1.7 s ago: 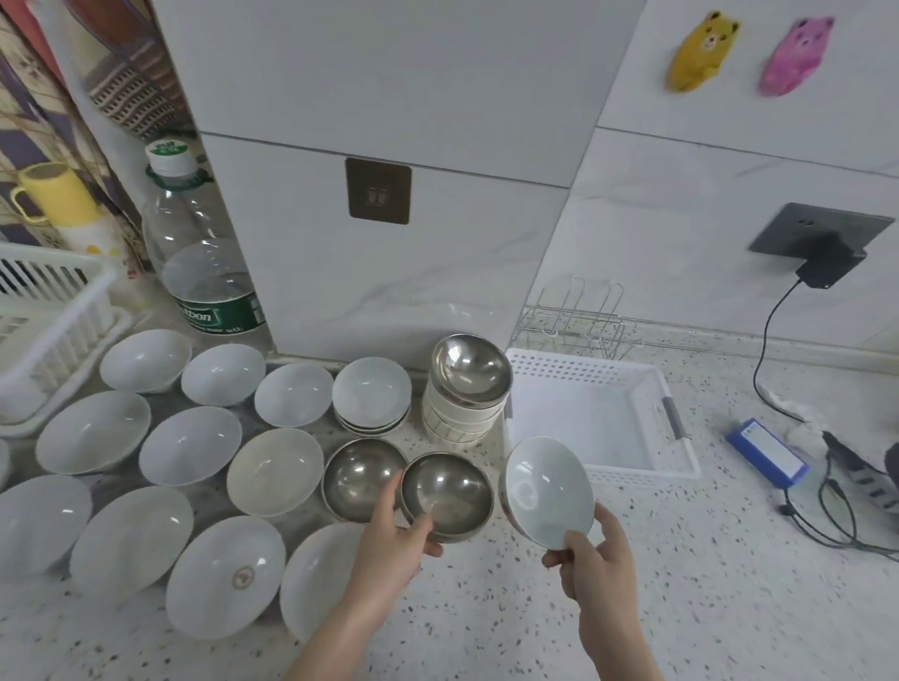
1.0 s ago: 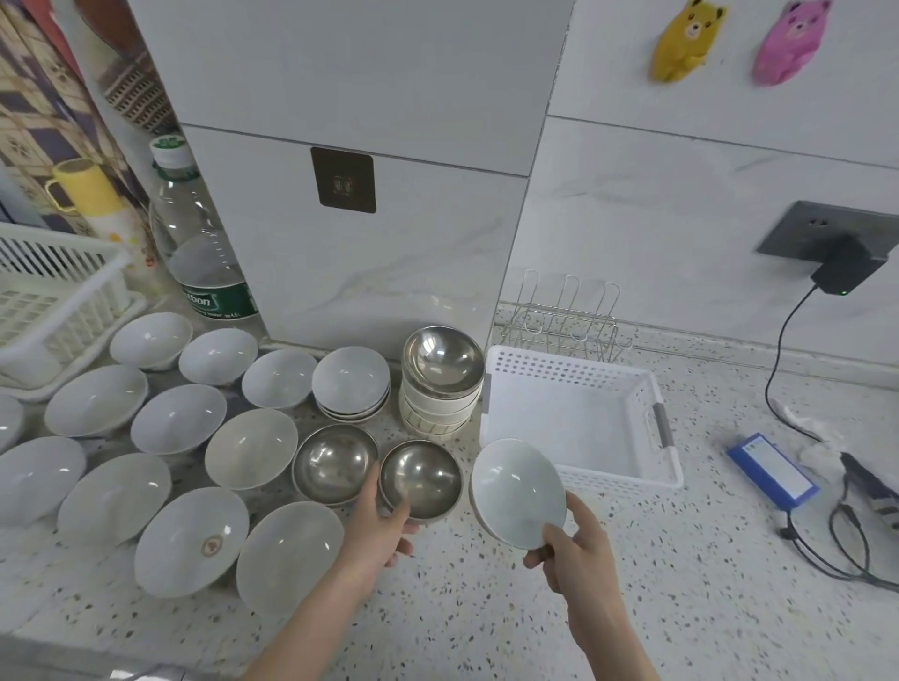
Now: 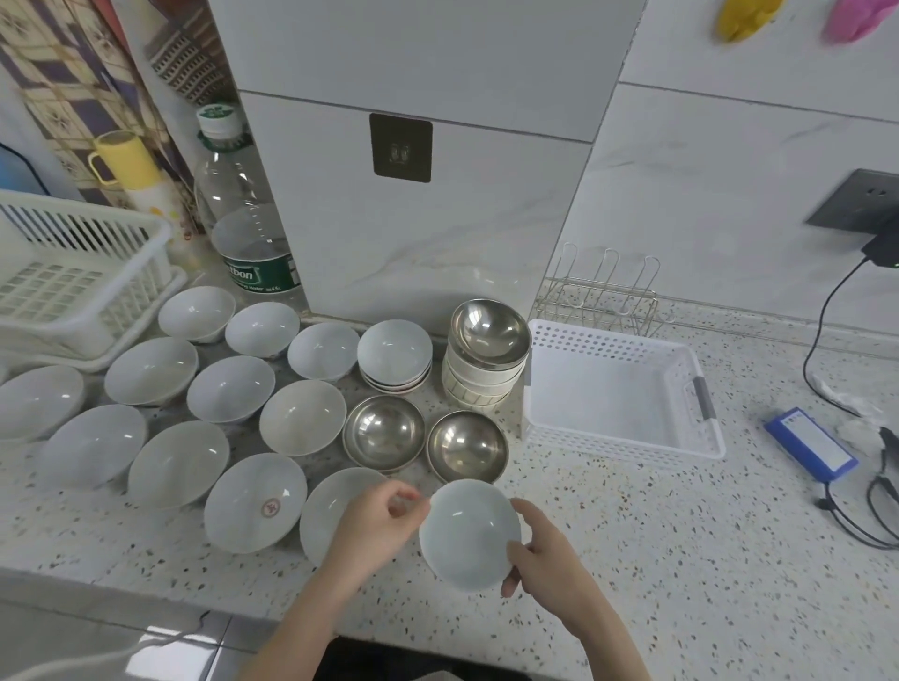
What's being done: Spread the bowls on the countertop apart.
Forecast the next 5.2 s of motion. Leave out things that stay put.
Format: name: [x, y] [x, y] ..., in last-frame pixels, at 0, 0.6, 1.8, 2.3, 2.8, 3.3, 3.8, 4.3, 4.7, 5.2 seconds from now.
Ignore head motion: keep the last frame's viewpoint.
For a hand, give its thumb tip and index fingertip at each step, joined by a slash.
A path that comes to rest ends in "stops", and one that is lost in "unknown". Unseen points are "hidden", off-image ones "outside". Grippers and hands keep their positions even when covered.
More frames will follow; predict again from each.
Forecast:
white ceramic bowl: [469, 534] [445, 541] [440, 536] stops
white ceramic bowl: [395, 351] [395, 351] [395, 351] [395, 351] [395, 351] [393, 351] [345, 329] [296, 343] [289, 346] [294, 364]
small white ceramic bowl: hidden hidden hidden hidden hidden hidden [402, 360] [392, 355] [386, 349] [408, 398]
left hand: [429, 501]/[423, 497] [411, 507]/[389, 510] [403, 480]/[383, 506] [356, 400]/[353, 401] [366, 367]/[359, 336] [359, 367]/[380, 335] [325, 355]/[331, 322] [277, 369]/[281, 336] [270, 373]/[268, 332] [278, 394]/[273, 347]
right hand: [515, 546]/[496, 502] [484, 559]/[474, 519] [505, 486]/[509, 471] [507, 475]/[518, 459] [438, 443]/[440, 430] [430, 433]/[429, 423] [406, 377]/[426, 369] [412, 382]/[422, 359] [414, 377]/[416, 341] [430, 445]/[437, 391]

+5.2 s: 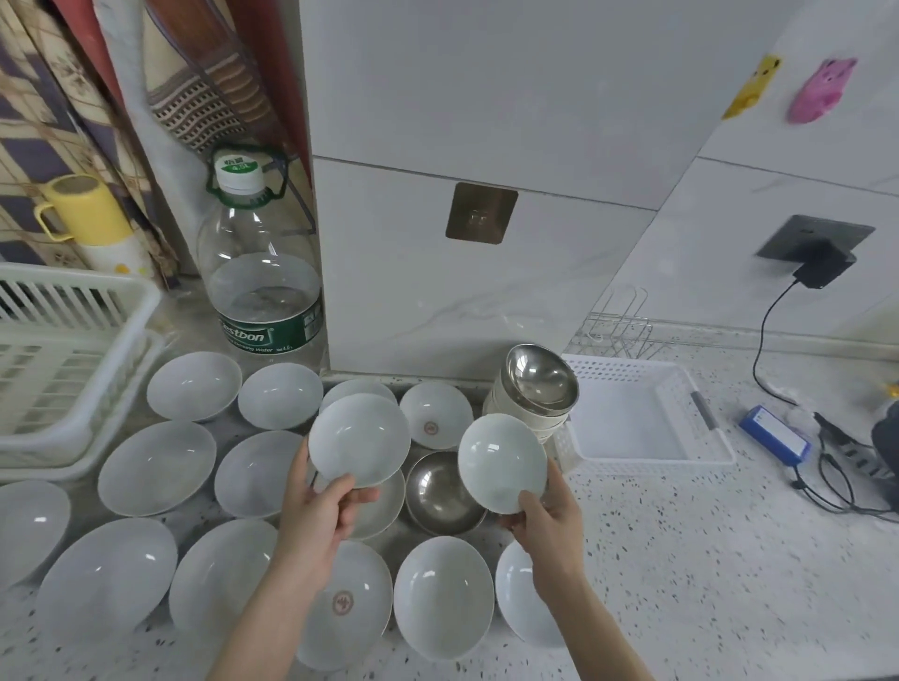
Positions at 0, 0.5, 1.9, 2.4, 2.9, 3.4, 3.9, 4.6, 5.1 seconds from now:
white ceramic bowl: [360, 440] [461, 471] [547, 525] [606, 565] [630, 605] [638, 609] [630, 604] [622, 593] [622, 593]
small white ceramic bowl: [501, 462] [619, 501] [599, 503] stops
left hand: [352, 477]/[338, 425] [465, 516]/[449, 469] [554, 569]/[538, 516] [603, 608]/[578, 537] [633, 643]/[597, 568] [699, 667]/[661, 575] [684, 655]/[628, 565] [600, 539]/[574, 516] [543, 383]/[513, 387]
right hand: [521, 503]/[520, 448] [639, 542]/[655, 489] [631, 529]/[625, 484] [660, 536]/[641, 544] [659, 608]/[657, 604] [653, 611]/[647, 606] [650, 609]/[643, 600] [665, 521]/[658, 521] [623, 447]/[614, 447]

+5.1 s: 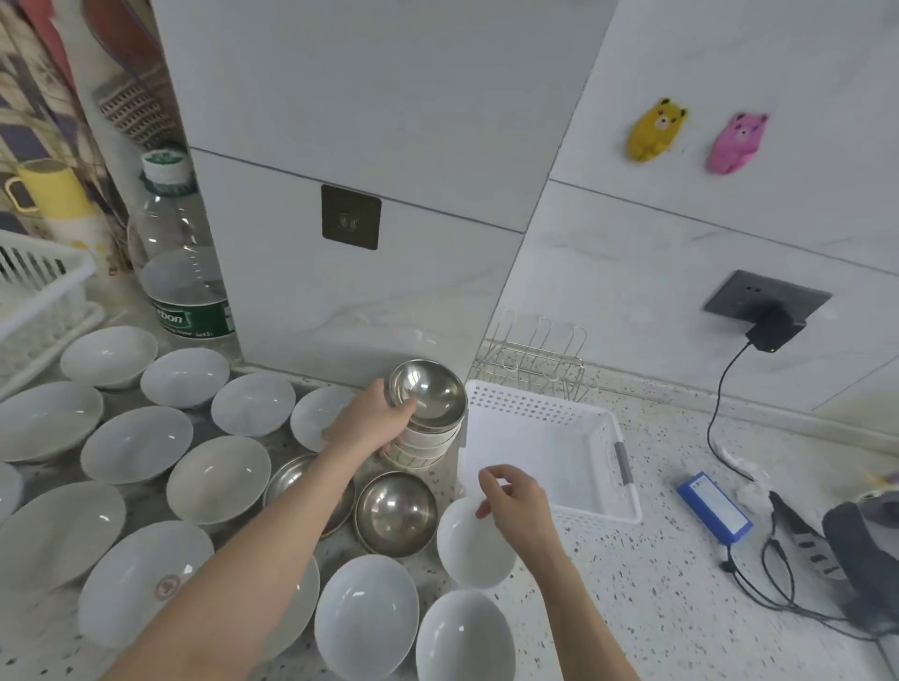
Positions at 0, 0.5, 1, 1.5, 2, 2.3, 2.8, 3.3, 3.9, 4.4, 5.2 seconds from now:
steel bowl: [427, 395] [423, 386] [347, 396] [338, 408] [326, 405] [336, 409] [392, 455] [446, 514] [444, 532] [526, 582] [592, 675]
cream ceramic bowl: [423, 434] [423, 434] [425, 401] [424, 404] [424, 396] [451, 368] [584, 511] [573, 566] [564, 557] stops
left hand: [416, 394]/[397, 397] [400, 388]/[398, 374] [325, 411]/[330, 400] [318, 427]/[323, 411] [310, 423]/[312, 409] [322, 427]/[322, 408] [370, 481]/[378, 461] [415, 538]/[423, 518] [412, 558]/[414, 535] [475, 590]/[483, 558] outside/[537, 606]
right hand: [484, 472]/[476, 471] [473, 465]/[467, 465] [434, 414]/[442, 427] [446, 434]/[447, 426] [448, 425]/[450, 409] [475, 411]/[475, 381] [607, 558]/[615, 510] [599, 609]/[606, 560] [588, 598]/[590, 548] [603, 576]/[606, 568] [604, 675]/[589, 667]

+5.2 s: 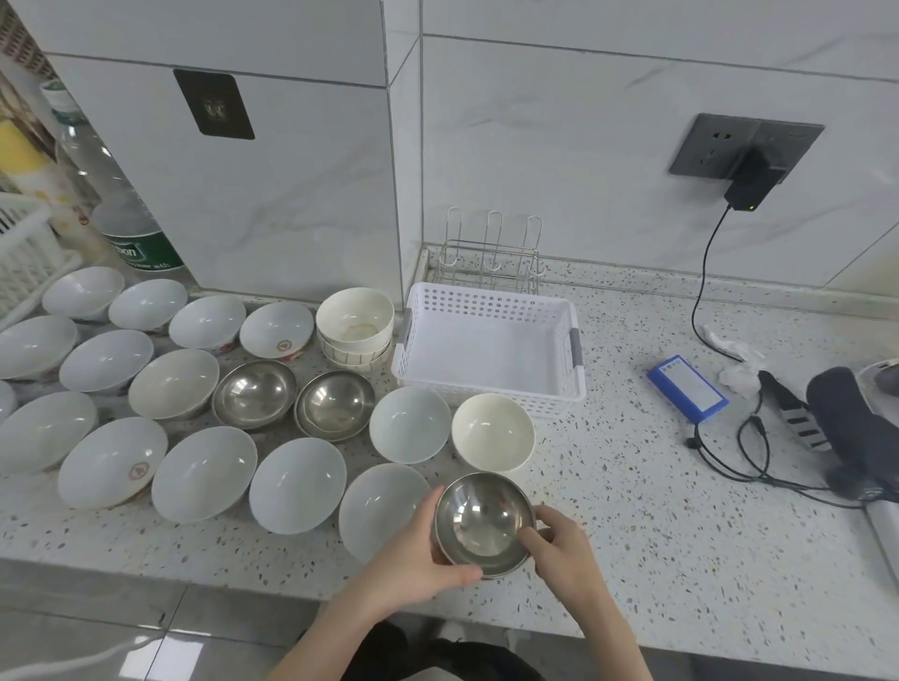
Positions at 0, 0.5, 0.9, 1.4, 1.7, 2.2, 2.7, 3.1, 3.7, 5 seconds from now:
cream ceramic bowl: [354, 317] [354, 317] [354, 317] [354, 317] [354, 317] [354, 318] [327, 304] [251, 301] [217, 321] [433, 377]
pale yellow patterned bowl: hidden hidden hidden hidden hidden hidden [349, 334] [349, 334] [341, 327] [606, 419]
left hand: [489, 571]/[455, 475] [481, 576]/[439, 475] [476, 544]/[448, 469] [346, 344]/[322, 345] [341, 324]/[322, 318] [325, 327]/[342, 316] [295, 326]/[312, 296] [233, 332]/[244, 298] [203, 356]/[209, 326] [427, 411]/[421, 389]
right hand: [523, 534]/[508, 527] [510, 523]/[504, 531] [514, 505]/[522, 500] [469, 401]/[466, 402] [419, 387]/[415, 393] [409, 375]/[400, 377] [390, 366]/[381, 364] [365, 348]/[375, 358] [366, 353]/[376, 354] [625, 458]/[633, 427]

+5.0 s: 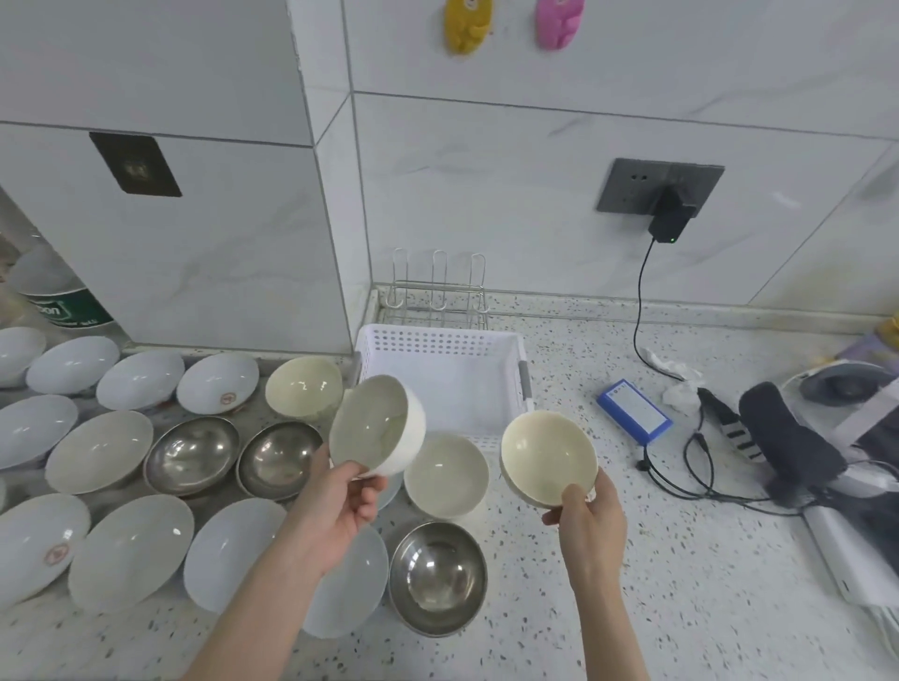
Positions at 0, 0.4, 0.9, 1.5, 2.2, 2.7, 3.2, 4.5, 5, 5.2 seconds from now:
cream ceramic bowl: [377, 427] [394, 450] [396, 456] [413, 457] [485, 475] [560, 565] [565, 586] [541, 574] stops
pale yellow patterned bowl: [548, 458] [542, 484] [531, 481] stops
left hand: [373, 463]/[366, 439] [391, 489]/[383, 456] [395, 494]/[382, 465] [409, 494]/[401, 465] [454, 510]/[455, 457] [525, 572]/[531, 516] [567, 648]/[545, 527] [456, 516]/[442, 494] [103, 566]/[115, 589] outside
right hand: [574, 492]/[580, 459] [565, 521]/[571, 485] [551, 516]/[556, 479] [545, 505]/[558, 480] [586, 496]/[577, 492] [605, 578]/[584, 559] [607, 602]/[585, 585] [580, 535]/[590, 529] [289, 528]/[296, 519] [64, 600]/[69, 593]

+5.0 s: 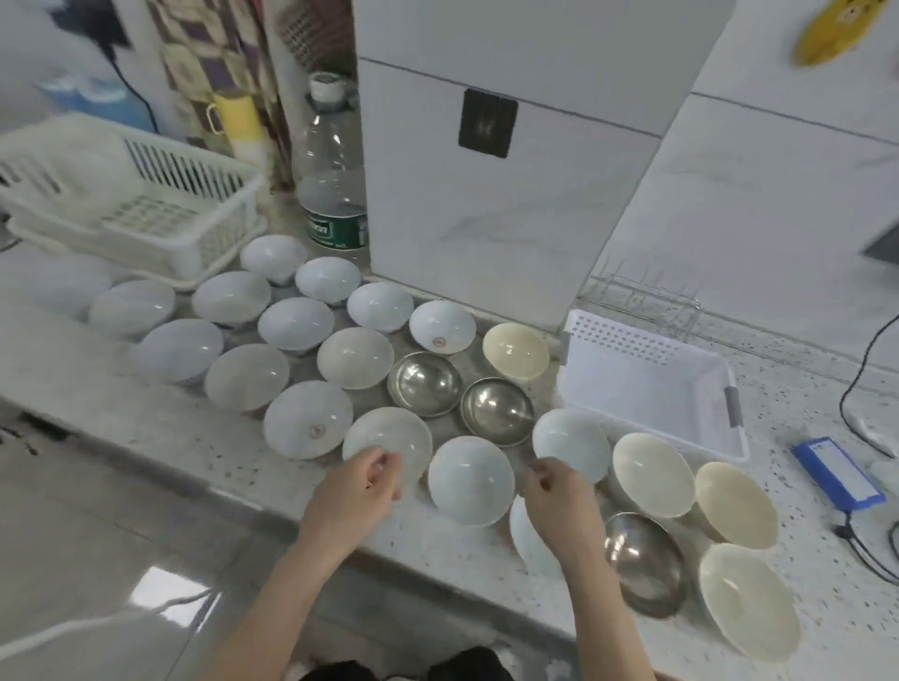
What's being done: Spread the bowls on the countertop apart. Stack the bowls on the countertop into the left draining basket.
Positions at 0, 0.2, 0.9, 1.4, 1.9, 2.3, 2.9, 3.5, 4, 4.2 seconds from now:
small white bowl: [67, 285] [67, 285] [67, 285] [67, 285] [68, 283] [44, 283] outside [100, 170] [103, 176] [105, 177]
white ceramic bowl: [132, 307] [132, 307] [132, 307] [132, 307] [132, 306] [117, 306] [46, 206] [127, 151] [119, 156] [119, 160]
left hand: [398, 453]/[401, 474] [258, 446]/[265, 465] [0, 349]/[20, 353] [3, 300]/outside [38, 291]/[56, 290] [6, 293]/[38, 282] outside [70, 183]/[89, 187] [102, 182]/[105, 177] [106, 188]/[118, 189]
right hand: [529, 472]/[524, 466] [358, 469]/[352, 465] [84, 387]/[89, 390] [66, 337]/[73, 344] [105, 319]/[119, 334] [87, 326]/[106, 330] [25, 243]/[5, 243] [119, 174]/[123, 166] [135, 175]/[123, 168] [138, 177]/[125, 172]

